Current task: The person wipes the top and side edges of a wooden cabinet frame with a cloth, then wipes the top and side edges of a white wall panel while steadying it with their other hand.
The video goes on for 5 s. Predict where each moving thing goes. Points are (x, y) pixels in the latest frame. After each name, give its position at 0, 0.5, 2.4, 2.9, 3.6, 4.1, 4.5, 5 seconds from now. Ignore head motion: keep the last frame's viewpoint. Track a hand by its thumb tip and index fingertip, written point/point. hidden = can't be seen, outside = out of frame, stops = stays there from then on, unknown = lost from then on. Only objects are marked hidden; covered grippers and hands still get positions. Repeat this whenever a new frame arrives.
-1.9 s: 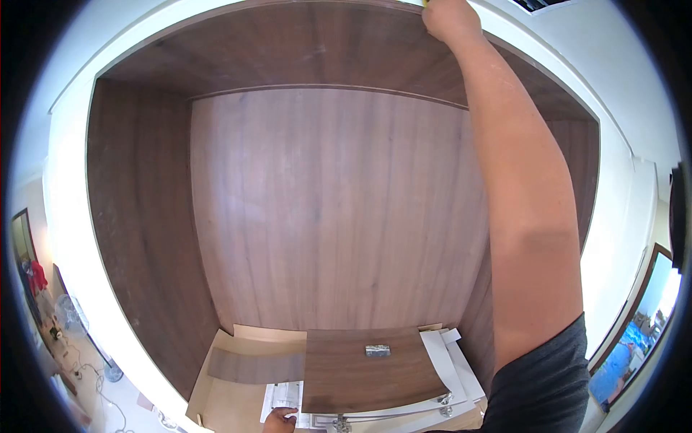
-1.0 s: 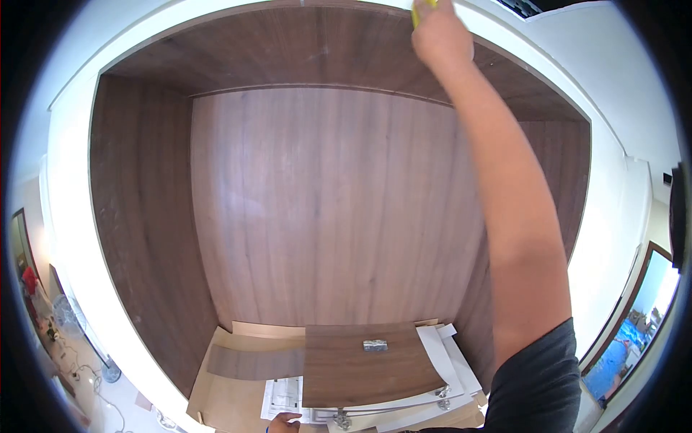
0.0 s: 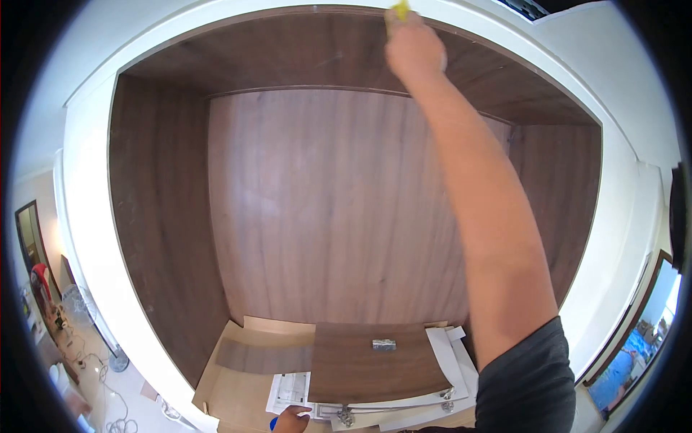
yellow cloth: (400, 10) (290, 12) hidden hidden (529, 70) (548, 117) (392, 372) (343, 407)
small white tube: (304, 412) (296, 418) hidden hidden (319, 411) (331, 410) hidden hidden
right hand: (400, 38)/(399, 18) (293, 14)/(302, 9) unknown

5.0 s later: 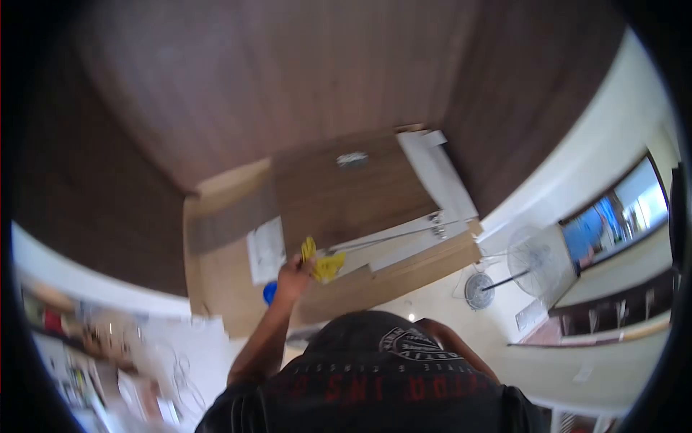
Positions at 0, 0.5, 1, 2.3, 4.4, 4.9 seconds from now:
yellow cloth: (322, 263) (227, 286) (207, 313) (99, 291) hidden hidden
left hand: (310, 259)/(308, 262) (222, 282)/(222, 285) (205, 309)/(202, 313) (90, 269)/(80, 259) unknown
right hand: (407, 329)/(406, 331) (401, 301)/(407, 294) (386, 299)/(390, 294) (372, 295)/(374, 288) unknown

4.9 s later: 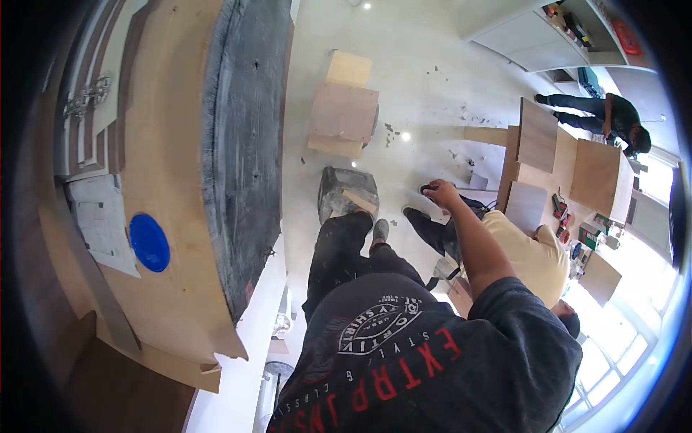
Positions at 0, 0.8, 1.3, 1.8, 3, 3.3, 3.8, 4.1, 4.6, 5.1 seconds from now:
yellow cloth: hidden hidden hidden hidden hidden hidden (207, 397) (264, 330) (333, 248) (352, 242)
wooden box stacked on board and stool: (344, 114) (344, 114) (344, 114) (344, 114) (344, 114) (344, 114) (344, 114) (344, 114) (347, 63) (353, 33)

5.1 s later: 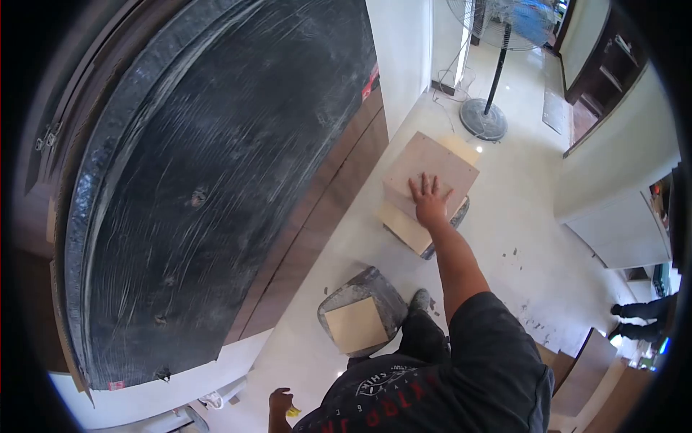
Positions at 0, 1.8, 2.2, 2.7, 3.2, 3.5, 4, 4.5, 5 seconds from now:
yellow cloth: (292, 411) hidden (325, 335) (327, 289) (371, 305) (383, 321) (387, 324) (367, 273) (373, 290)
wooden box stacked on board and stool: (429, 184) (452, 142) (452, 142) (452, 142) (454, 138) (456, 125) (470, 102) stops
left hand: (293, 395)/(290, 390) (324, 328)/(321, 328) (325, 320)/(322, 317) (337, 271)/(335, 266) (373, 279)/(367, 276) (383, 296)/(376, 295) (387, 300)/(380, 298) (371, 252)/(367, 251) (379, 268)/(374, 264)
right hand: (421, 202)/(412, 180) (491, 257)/(498, 250) (490, 268)/(499, 265) (463, 193)/(472, 169) (461, 147)/(461, 130) (464, 133)/(465, 120) (474, 104)/(474, 93) (480, 104)/(479, 90) (513, 272)/(517, 261)

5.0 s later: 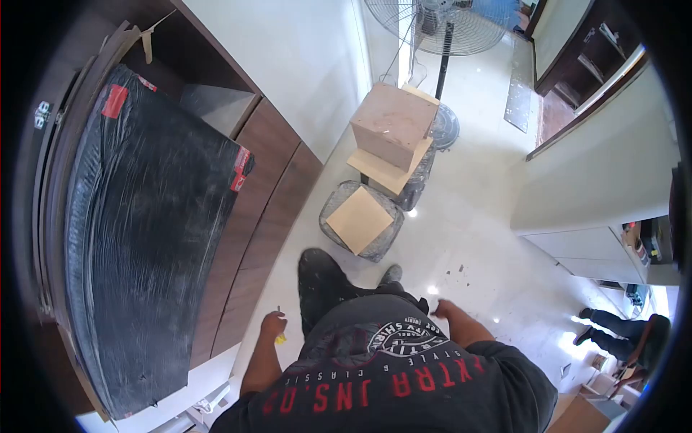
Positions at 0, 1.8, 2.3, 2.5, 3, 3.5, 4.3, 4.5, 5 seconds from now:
right hand: (428, 314)/(438, 300) outside (579, 217)/(586, 237) (559, 197)/(559, 208) (486, 33)/(499, 50) outside unknown

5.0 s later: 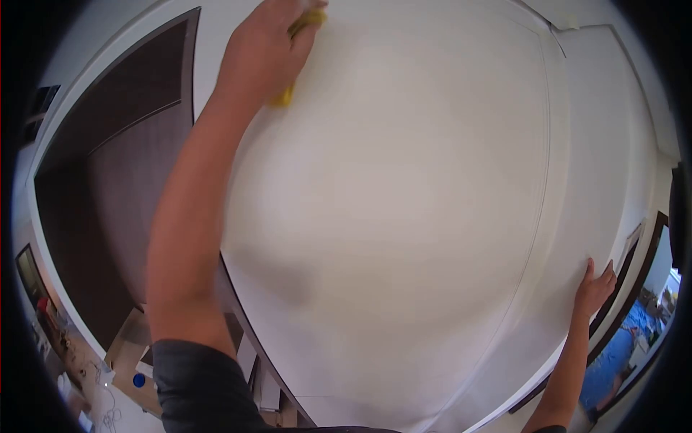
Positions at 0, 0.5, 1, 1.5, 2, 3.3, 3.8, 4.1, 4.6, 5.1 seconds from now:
yellow cloth: (301, 43) (358, 13) (362, 11) (366, 10) hidden hidden hidden outside outside outside
left hand: (308, 24)/(317, 10) outside outside outside outside outside outside outside outside (230, 7)/(226, 4)

